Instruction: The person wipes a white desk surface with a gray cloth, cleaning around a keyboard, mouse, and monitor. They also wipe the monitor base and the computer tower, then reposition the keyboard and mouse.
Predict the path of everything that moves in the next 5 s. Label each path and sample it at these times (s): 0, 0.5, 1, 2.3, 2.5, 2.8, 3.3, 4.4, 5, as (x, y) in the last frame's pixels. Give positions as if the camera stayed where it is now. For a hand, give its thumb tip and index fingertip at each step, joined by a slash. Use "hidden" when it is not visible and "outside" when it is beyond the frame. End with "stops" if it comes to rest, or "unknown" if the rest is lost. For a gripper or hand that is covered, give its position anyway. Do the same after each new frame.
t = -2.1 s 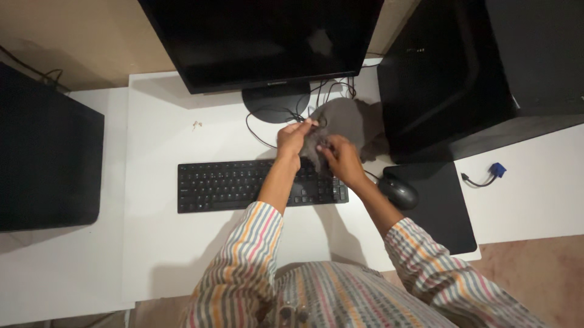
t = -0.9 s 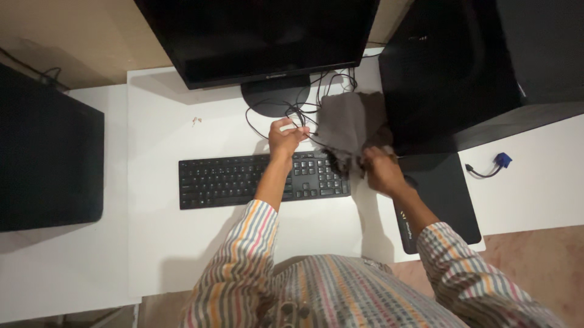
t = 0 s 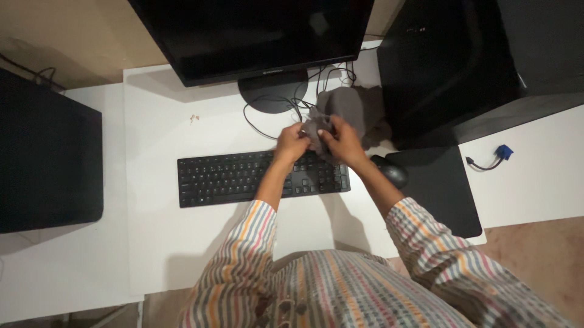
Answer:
gray cloth: (336, 118) (351, 123) (351, 134) (455, 140) (430, 120) (401, 100) (292, 61) (331, 95) (320, 104)
black wired mouse: (391, 171) (388, 171) (388, 174) (393, 184) stops
tangled black cables: (290, 114) (303, 120) (303, 120) (303, 120) (303, 120) (303, 120) (303, 120) (305, 119) (295, 126)
left hand: (307, 139)/(311, 130) (331, 143)/(318, 111) (345, 162)/(334, 141) (465, 110)/(460, 130) (429, 100)/(424, 87) (329, 125)/(318, 100) (274, 149)/(263, 140) (316, 125)/(317, 123) (306, 125)/(310, 115)
right hand: (320, 133)/(327, 120) (382, 193)/(390, 158) (392, 189)/(400, 163) (400, 179)/(401, 145) (411, 151)/(419, 115) (401, 109)/(432, 72) (312, 104)/(290, 79) (329, 116)/(316, 105) (331, 125)/(312, 110)

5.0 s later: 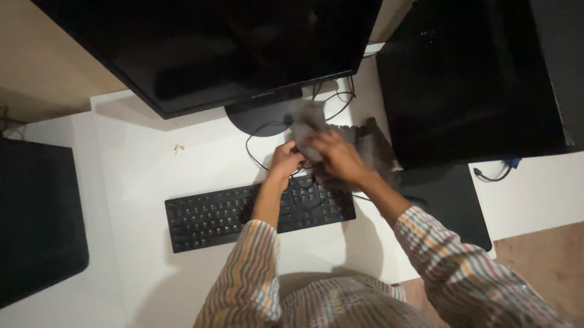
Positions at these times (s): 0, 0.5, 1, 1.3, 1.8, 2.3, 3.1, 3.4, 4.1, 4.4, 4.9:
gray cloth: (319, 137) (331, 146) (330, 145) (317, 149) (331, 155) (330, 153) (350, 157) (342, 162) (339, 161) (344, 159) (346, 158)
tangled black cables: (292, 153) (293, 147) (292, 142) (290, 151) (293, 140) (295, 136) (298, 141) (303, 140) (306, 138) (307, 136) (304, 127)
left hand: (304, 154)/(308, 142) (301, 149)/(299, 135) (296, 145)/(295, 137) (286, 142)/(290, 132) (290, 135)/(293, 131) (292, 131)/(300, 125) (304, 144)/(257, 144) (306, 151)/(280, 147) (307, 165)/(297, 157) (310, 157)/(308, 155) (303, 126)/(307, 135)
right hand: (331, 159)/(310, 144) (339, 147)/(322, 125) (339, 151)/(330, 129) (330, 163)/(314, 146) (323, 147)/(322, 122) (334, 143)/(326, 121) (357, 143)/(354, 122) (351, 150)/(346, 126) (344, 150)/(340, 127) (344, 145)/(345, 125) (348, 145)/(351, 123)

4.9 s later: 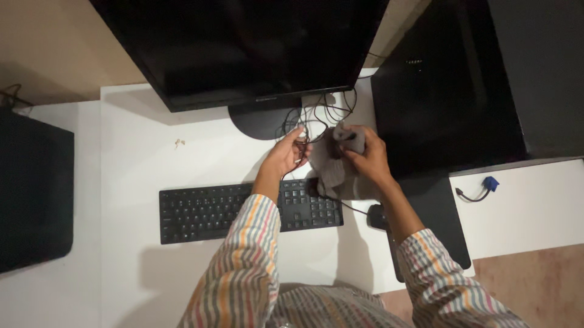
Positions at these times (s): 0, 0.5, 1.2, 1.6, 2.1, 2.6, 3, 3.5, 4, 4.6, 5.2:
gray cloth: (341, 160) (319, 159) (315, 159) (309, 157) (308, 161) (312, 161) (310, 167) (319, 164) (314, 166) (353, 153) (386, 139)
tangled black cables: (302, 132) (302, 133) (299, 126) (293, 132) (293, 131) (292, 131) (293, 127) (290, 138) (290, 140) (268, 146) (270, 143)
left hand: (301, 131)/(304, 140) (304, 130)/(314, 134) (295, 131)/(299, 127) (286, 127)/(298, 126) (288, 129)/(296, 124) (287, 123)/(295, 115) (288, 125)/(298, 118) (285, 130)/(294, 120) (289, 135)/(296, 128) (257, 141)/(239, 150) (235, 188)/(217, 168)
right hand: (343, 149)/(348, 128) (321, 158)/(318, 131) (310, 168)/(300, 141) (309, 154)/(306, 130) (309, 163)/(297, 146) (309, 161)/(299, 142) (309, 165)/(298, 146) (325, 153)/(317, 128) (317, 165)/(305, 142) (367, 137)/(360, 113) (399, 129)/(395, 105)

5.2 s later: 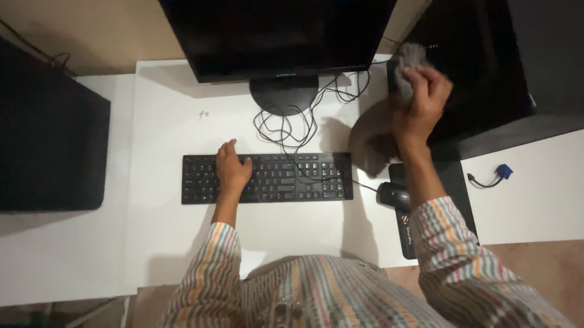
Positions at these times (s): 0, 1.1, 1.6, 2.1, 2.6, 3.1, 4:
gray cloth: (397, 105) (362, 134) (362, 134) (362, 134) (361, 136) (308, 181) (326, 189)
black keyboard: (267, 178) (264, 179) (241, 181) (229, 177) stops
left hand: (248, 160)/(232, 140) (207, 182)/(174, 174) (181, 187)/(151, 179) (193, 173)/(161, 156) (296, 166)/(270, 121) (306, 193)/(306, 150) (340, 93)/(344, 78)
right hand: (409, 99)/(407, 73) (334, 170)/(345, 171) (316, 175)/(325, 168) (331, 159)/(336, 141) (375, 132)/(380, 130) (357, 144)/(346, 138) (355, 83)/(370, 67)

